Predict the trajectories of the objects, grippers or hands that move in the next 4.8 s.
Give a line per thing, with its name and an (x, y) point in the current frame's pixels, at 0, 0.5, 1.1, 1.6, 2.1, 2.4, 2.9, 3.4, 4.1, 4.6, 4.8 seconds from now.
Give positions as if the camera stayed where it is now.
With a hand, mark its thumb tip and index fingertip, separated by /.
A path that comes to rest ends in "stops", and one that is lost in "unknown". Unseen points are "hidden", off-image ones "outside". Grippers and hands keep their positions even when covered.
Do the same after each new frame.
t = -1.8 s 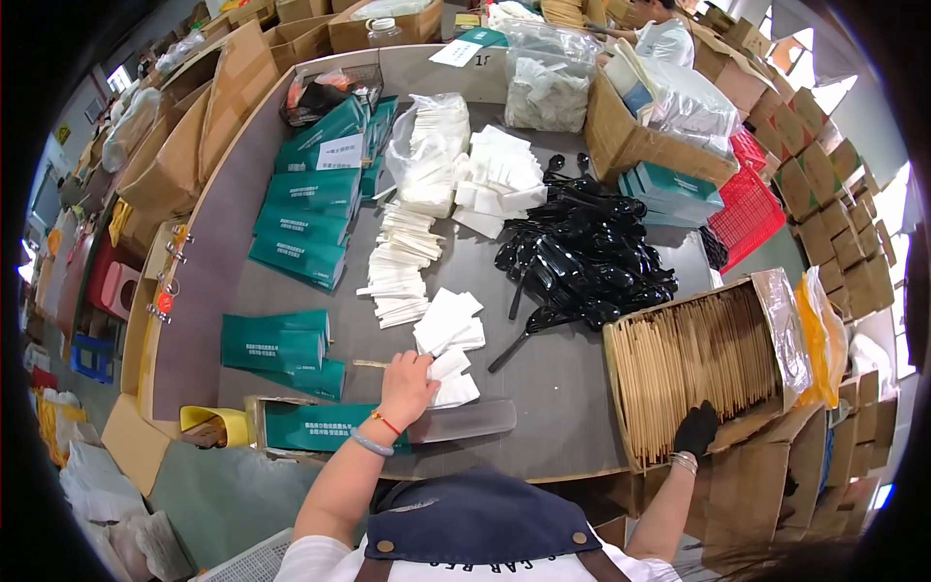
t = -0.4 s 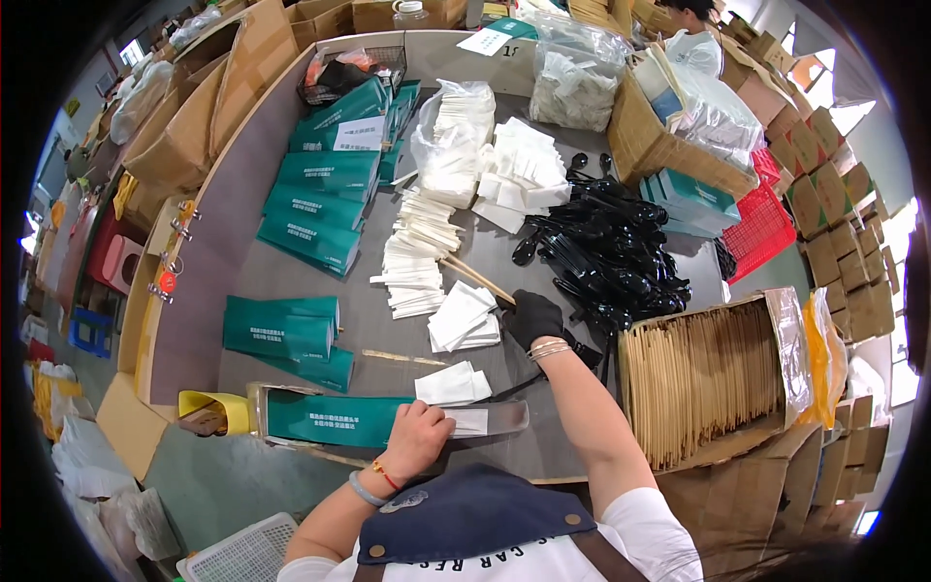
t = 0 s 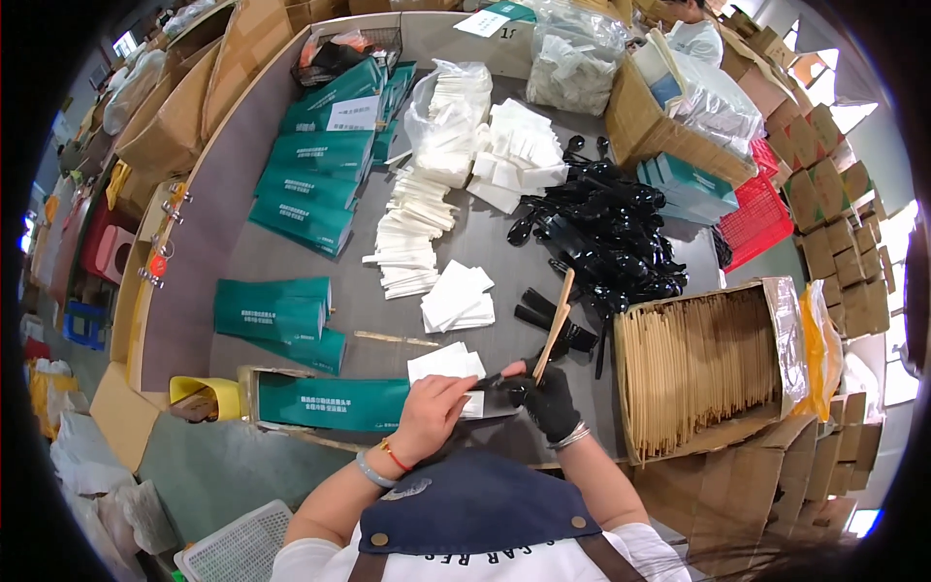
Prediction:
metal loading scoop: (492, 403) (492, 403) (492, 403) (492, 403) (480, 398) (481, 398) (436, 406) (430, 406) (461, 405) stops
teal cutlery pouch: (335, 403) (335, 403) (330, 403) (362, 406) (324, 381) (266, 336) stops
pair of wooden chopsticks: (554, 326) (494, 364) (458, 411) (461, 413) hidden hidden hidden hidden hidden hidden hidden
pair of wooden chopsticks: hidden hidden hidden hidden hidden hidden hidden hidden hidden (717, 352) (657, 385)
black plastic spoon and fork: (492, 384) (479, 392) (452, 397) (457, 397) hidden hidden hidden hidden hidden hidden hidden
white napkin with wrapped toothpick: (465, 404) (440, 403) (428, 403) hidden hidden hidden hidden hidden hidden hidden hidden
left hand: (464, 400)/(471, 383) (447, 424)/(454, 403) (409, 434)/(408, 387) (443, 430)/(458, 391) (401, 403)/(415, 388) (405, 399)/(379, 358) (417, 411)/(377, 361) (416, 409)/(379, 361) (392, 323)/(387, 321) (411, 311)/(407, 309) (448, 309)/(442, 294)
right hand: (511, 382)/(504, 372) (515, 399)/(512, 386) (518, 413)/(497, 396) (474, 419)/(481, 404) (505, 417)/(517, 381) (501, 423)/(515, 384) (444, 431)/(451, 392) (437, 429)/(444, 395) (688, 387)/(695, 386) (696, 389)/(695, 391) (646, 385)/(639, 381)

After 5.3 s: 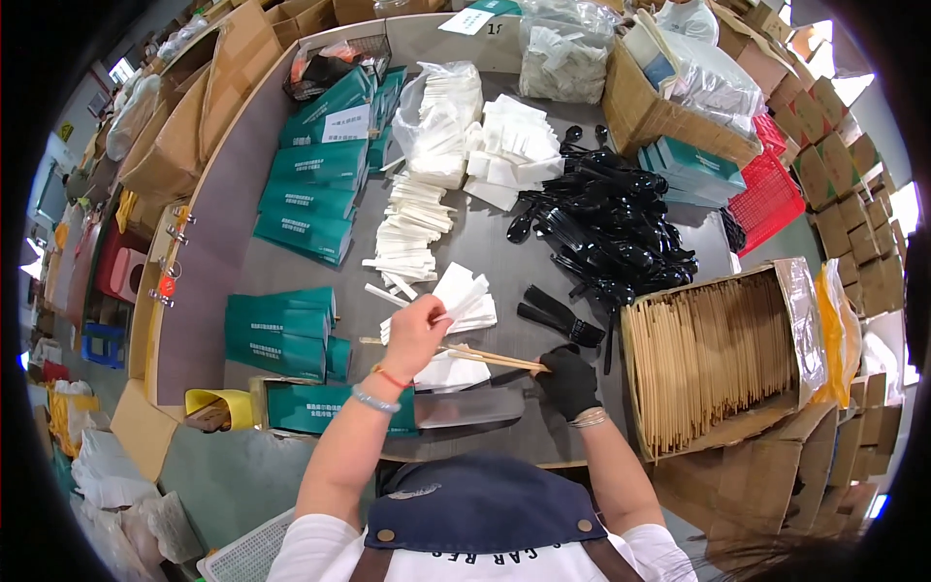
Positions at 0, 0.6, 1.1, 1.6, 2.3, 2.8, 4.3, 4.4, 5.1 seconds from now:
metal loading scoop: (465, 407) (465, 407) (465, 407) (471, 401) (480, 400) (434, 408) (480, 410) stops
teal cutlery pouch: (337, 409) (337, 409) (343, 409) (366, 408) (277, 320) stops
pair of wooden chopsticks: (498, 359) (440, 397) (451, 412) hidden hidden hidden hidden hidden hidden
pair of wooden chopsticks: hidden hidden hidden hidden hidden hidden (617, 382) (605, 360) (505, 333)
black plastic spoon and fork: (524, 372) (483, 387) (447, 398) hidden hidden hidden hidden hidden hidden
black plastic spoon and fork: hidden (559, 355) (559, 355) (559, 355) (559, 355) (559, 355) (559, 355) (559, 355) (534, 334)
white napkin with wrapped toothpick: (460, 295) (462, 407) (447, 406) hidden hidden hidden hidden hidden hidden
white napkin with wrapped toothpick: hidden hidden hidden hidden hidden hidden (437, 305) (454, 295) (427, 354)
left hand: (446, 327)/(440, 315) (446, 438)/(452, 418) (428, 434)/(425, 390) (442, 420)/(460, 391) (422, 409)/(384, 368) (382, 362)/(362, 333) (430, 338)/(423, 335) (437, 327)/(432, 319) (415, 368)/(411, 360)
right hand: (536, 372)/(537, 361) (490, 398)/(488, 387) (490, 414)/(481, 401) (469, 427)/(475, 391) (510, 420)/(518, 381) (458, 417)/(463, 379) (605, 384)/(599, 384) (581, 384)/(576, 384) (548, 364)/(552, 355)

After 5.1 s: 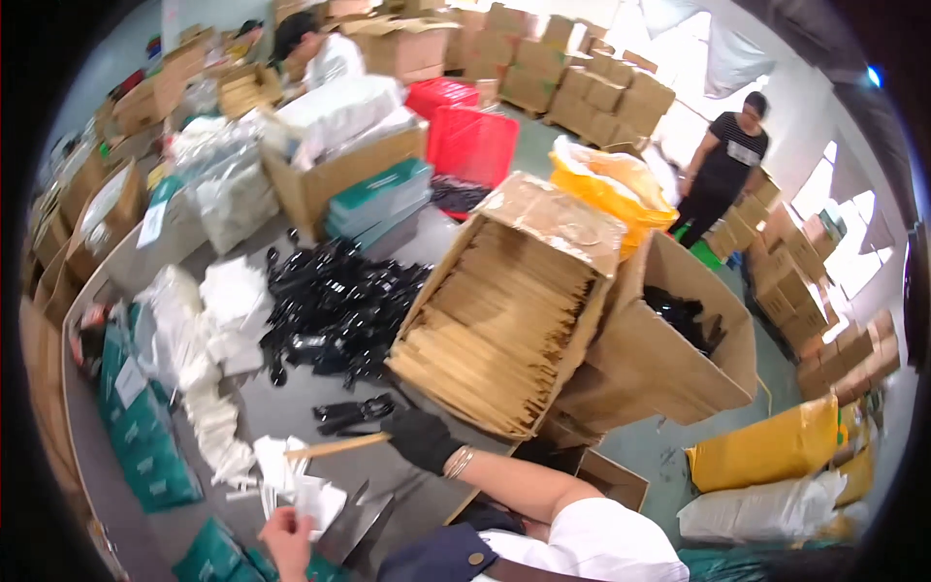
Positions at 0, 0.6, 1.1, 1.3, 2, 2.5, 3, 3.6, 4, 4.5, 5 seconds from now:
metal loading scoop: (361, 524) (361, 524) (361, 524) (361, 524) (344, 500) (339, 531) (343, 520) stops
teal cutlery pouch: outside outside (302, 578) (307, 573) (220, 574) stops
pair of wooden chopsticks: (339, 445) (338, 519) (366, 526) (372, 520) hidden hidden hidden hidden hidden hidden hidden
pair of wooden chopsticks: hidden hidden hidden hidden hidden hidden hidden hidden hidden (330, 389) (326, 494)
black plastic spoon and fork: (356, 429) (349, 522) (350, 518) (356, 513) hidden hidden hidden hidden hidden hidden hidden
black plastic spoon and fork: hidden hidden hidden hidden hidden hidden hidden hidden hidden (355, 413) (339, 467)
white napkin with wrapped toothpick: (307, 502) (360, 527) hidden hidden hidden hidden hidden hidden hidden hidden hidden
white napkin with wrapped toothpick: hidden hidden hidden hidden hidden hidden hidden (291, 456) (294, 459) (358, 521) (357, 522)
left hand: (309, 517)/(301, 514) (367, 564)/(349, 546) (365, 550)/(330, 524) (369, 546)/(338, 516) (288, 550)/(270, 532) (341, 541)/(288, 535) (275, 498)/(272, 502) (298, 466)/(281, 462) (299, 482)/(288, 485) (349, 536)/(348, 532) (368, 558)/(356, 539)
right hand: (390, 440)/(386, 431) (373, 503)/(363, 491) (383, 515)/(364, 511) (381, 518)/(374, 510) (400, 492)/(376, 460) (388, 529)/(363, 500) (473, 367)/(478, 352) (541, 340)/(543, 333) (537, 340)/(541, 329) (363, 392)/(367, 381) (361, 460)/(361, 457)

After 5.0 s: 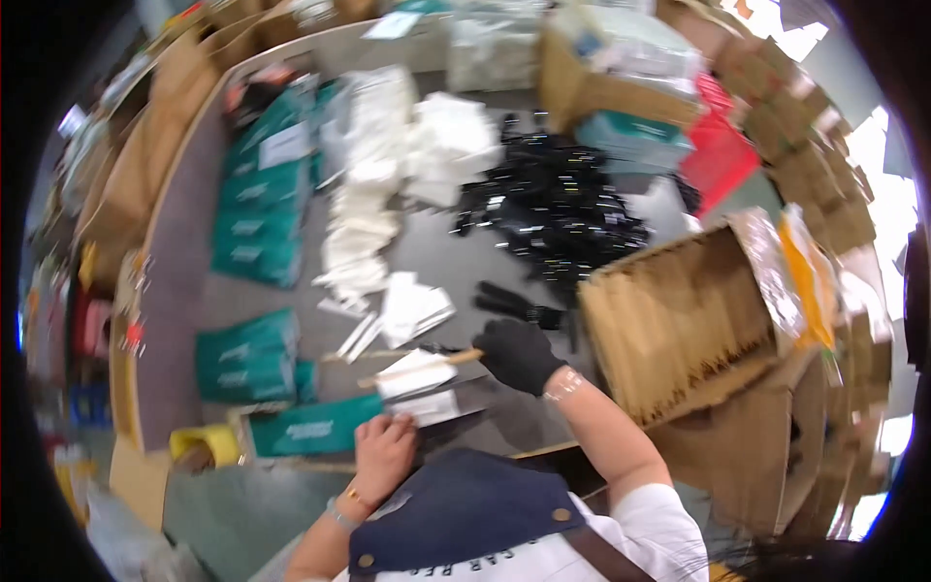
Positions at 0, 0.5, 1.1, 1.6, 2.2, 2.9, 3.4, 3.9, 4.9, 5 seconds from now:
metal loading scoop: (451, 404) (451, 404) (451, 404) (464, 377) (442, 414) stops
teal cutlery pouch: (316, 428) (310, 431) (341, 427) (251, 374) (242, 367) stops
pair of wooden chopsticks: (422, 368) (446, 410) hidden hidden hidden hidden hidden hidden hidden hidden
black plastic spoon and fork: (454, 351) (436, 398) hidden hidden hidden hidden hidden hidden hidden hidden
left hand: (410, 447)/(415, 425) (391, 445)/(374, 405) (416, 427)/(415, 388) (319, 384)/(318, 359) (398, 420)/(353, 386) (354, 348)/(349, 346) (334, 341)/(333, 341) (403, 376)/(406, 372) (390, 379)/(391, 375) (386, 381)/(387, 377)
right hand: (480, 357)/(481, 355) (493, 405)/(479, 388) (432, 427)/(435, 404) (494, 404)/(499, 362) (473, 434)/(471, 393) (492, 394)/(502, 364) (675, 362)/(686, 353) (640, 337)/(660, 320) (668, 346)/(679, 341) (666, 345)/(679, 340)

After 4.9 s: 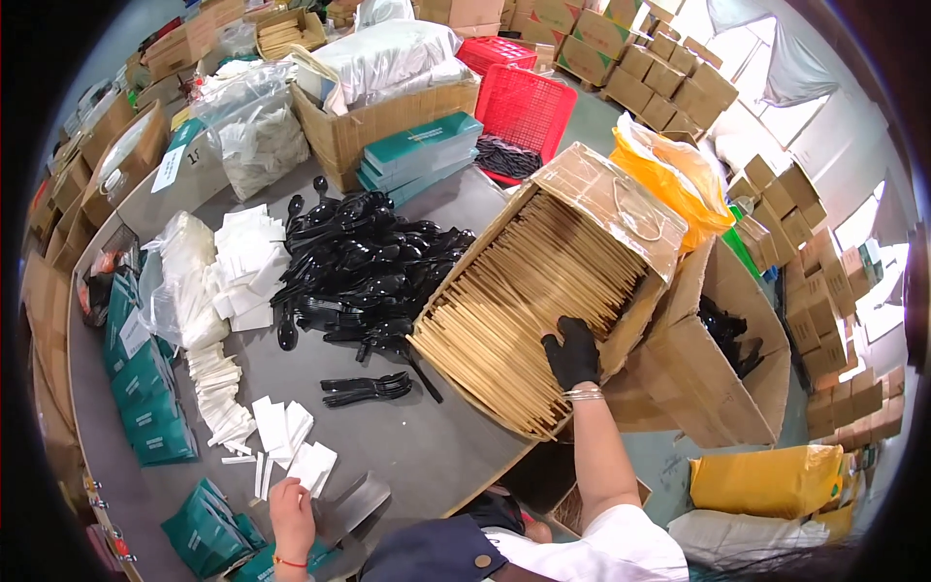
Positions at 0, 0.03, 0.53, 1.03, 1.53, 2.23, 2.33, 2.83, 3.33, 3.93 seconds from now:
pair of wooden chopsticks: hidden hidden hidden hidden hidden (529, 283) (469, 306) (352, 343) (339, 344) (338, 494)
white napkin with wrapped toothpick: hidden hidden hidden hidden hidden (309, 476) (303, 473) (293, 425) (286, 423) (350, 509)
left hand: (306, 497)/(304, 494) (304, 501)/(301, 498) (300, 519)/(298, 518) (305, 519)/(303, 517) (304, 517)/(302, 515) (301, 516)/(298, 513) (299, 507)/(296, 505) (327, 470)/(307, 457) (319, 465)/(311, 461) (352, 537)/(342, 522)
right hand: (544, 334)/(556, 321) (542, 334)/(555, 320) (526, 342)/(530, 339) (531, 344)/(534, 343) (543, 336)/(548, 330) (540, 337)/(545, 336) (500, 354)/(501, 356) (383, 371)/(385, 349) (386, 355)/(392, 340) (368, 471)/(358, 463)

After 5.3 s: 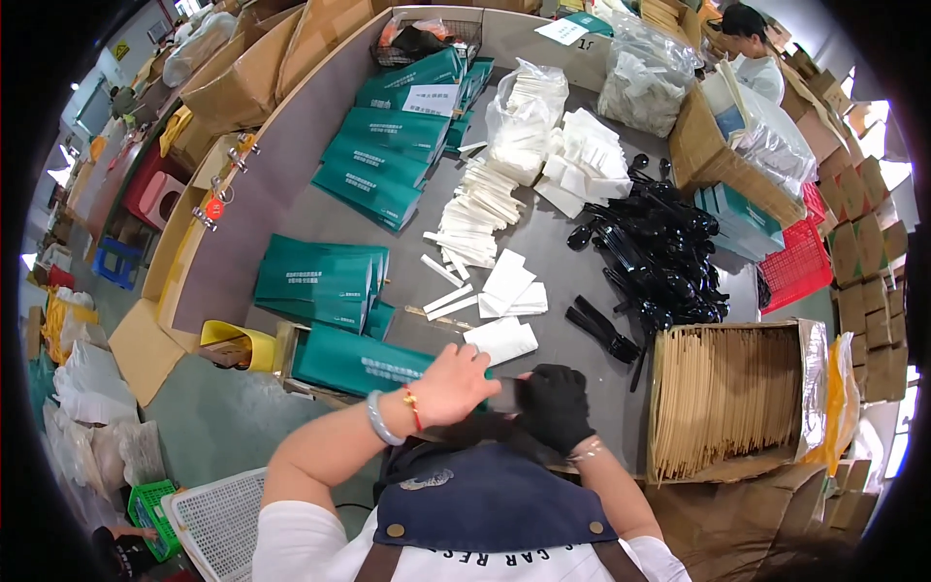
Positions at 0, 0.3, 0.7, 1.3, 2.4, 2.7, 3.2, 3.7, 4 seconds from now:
metal loading scoop: (505, 394) (533, 382) (507, 399) stops
teal cutlery pouch: (386, 368) (317, 286) (314, 274) stops
pair of wooden chopsticks: hidden hidden hidden hidden (748, 366) (639, 325) (587, 294) (487, 381) (489, 398)
black plastic spoon and fork: hidden hidden hidden hidden hidden hidden (598, 315) (493, 394) (489, 390)
white napkin with wrapped toothpick: hidden hidden hidden (500, 341) (498, 331) (500, 331) (499, 396) (476, 400) (474, 395)
left hand: (461, 397)/(481, 388) (414, 343)/(411, 323) (452, 391)/(421, 343) (437, 303)/(431, 297) (483, 348)/(486, 327) (485, 351)/(488, 333) (468, 419)/(482, 400) (444, 424)/(455, 396) (442, 416)/(452, 371)
right hand: (515, 415)/(528, 381) (549, 412)/(568, 376) (525, 424)/(539, 386) (676, 392)/(687, 386) (703, 406)/(699, 406) (620, 366)/(622, 359) (612, 328)/(617, 322) (530, 403)/(526, 384) (529, 415)/(517, 396)

